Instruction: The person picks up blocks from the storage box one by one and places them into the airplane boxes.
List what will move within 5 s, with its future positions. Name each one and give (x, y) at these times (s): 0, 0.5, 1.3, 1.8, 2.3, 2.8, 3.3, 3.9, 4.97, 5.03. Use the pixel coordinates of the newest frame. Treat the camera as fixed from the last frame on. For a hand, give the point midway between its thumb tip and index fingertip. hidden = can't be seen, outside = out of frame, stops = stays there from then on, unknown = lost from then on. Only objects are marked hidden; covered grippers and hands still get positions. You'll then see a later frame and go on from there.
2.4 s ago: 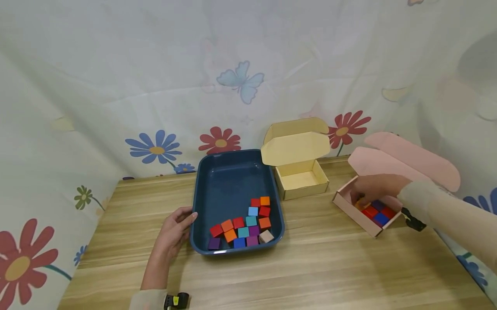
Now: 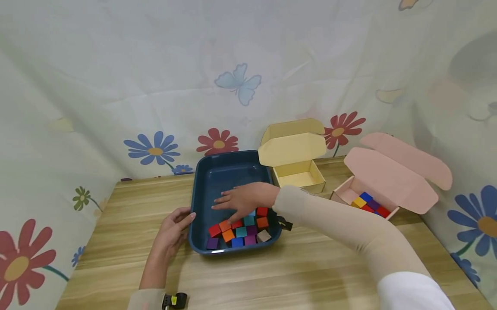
red block: (214, 231) (214, 231) (216, 230) (220, 217) (240, 196) (268, 186) (303, 180) (346, 186) (349, 199) (349, 199)
right hand: (216, 215) (206, 235) (214, 234) (215, 220) (235, 200) (262, 188) (296, 182) (337, 190) (337, 200) (337, 201)

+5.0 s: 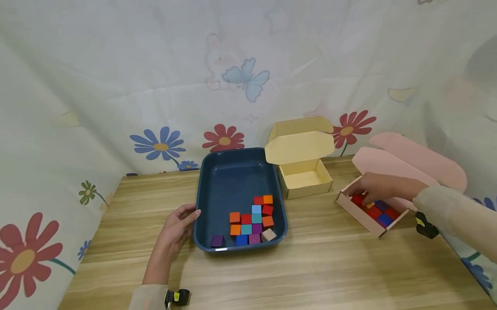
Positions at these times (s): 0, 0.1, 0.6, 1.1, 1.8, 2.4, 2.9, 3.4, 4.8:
dark orange block: (235, 218) (235, 218) (235, 218) (235, 218) (235, 218) (235, 218) (235, 218) (233, 218) (248, 196)
right hand: (345, 200) (344, 201) (350, 207) (340, 187) (281, 179) (237, 200) (227, 215) (228, 221) (243, 200)

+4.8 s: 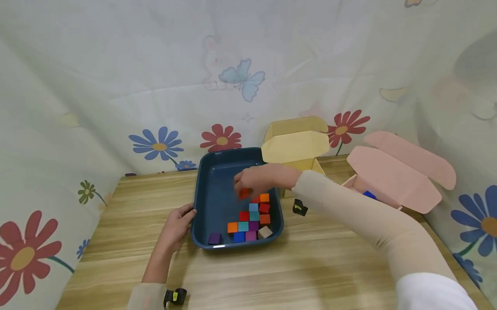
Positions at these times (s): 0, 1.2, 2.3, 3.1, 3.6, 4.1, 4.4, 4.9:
dark orange block: (245, 194) (350, 175) (358, 186) stops
right hand: (240, 198) (340, 180) (346, 190) (349, 195) (341, 177) (325, 170) (311, 168) unknown

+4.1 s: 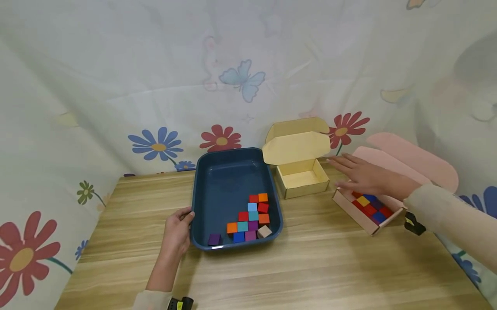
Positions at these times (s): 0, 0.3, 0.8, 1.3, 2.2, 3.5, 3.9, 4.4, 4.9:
dark purple block: (214, 239) (214, 239) (214, 239) (214, 239) (215, 239) (262, 190) (296, 179) (322, 174) (349, 176)
right hand: (325, 172) (311, 170) unknown

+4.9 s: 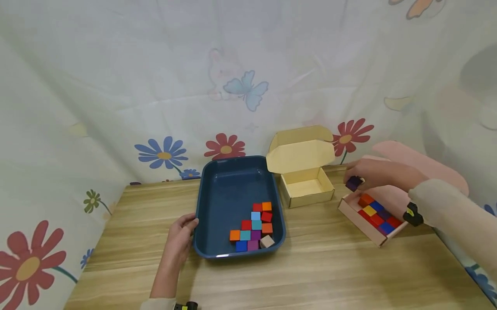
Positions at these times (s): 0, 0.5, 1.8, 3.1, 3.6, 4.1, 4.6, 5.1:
dark purple block: (354, 183) (362, 194) (360, 203) stops
right hand: (342, 190) (351, 198) (349, 194) (274, 179) (236, 210) (229, 241) (235, 238) (233, 234)

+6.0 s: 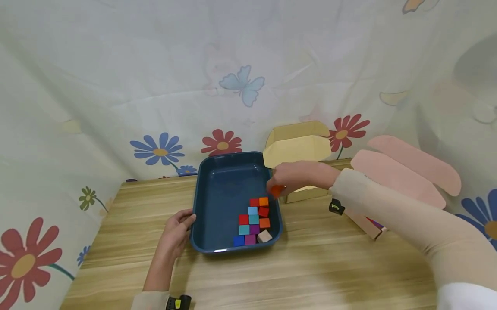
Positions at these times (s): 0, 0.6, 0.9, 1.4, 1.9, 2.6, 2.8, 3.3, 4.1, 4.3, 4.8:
bright orange block: (276, 190) (330, 184) (350, 192) (351, 197) stops
right hand: (270, 195) (321, 189) (340, 196) (341, 201) (342, 204) (336, 191) (320, 183) (281, 182) (229, 224) (230, 235) (236, 237)

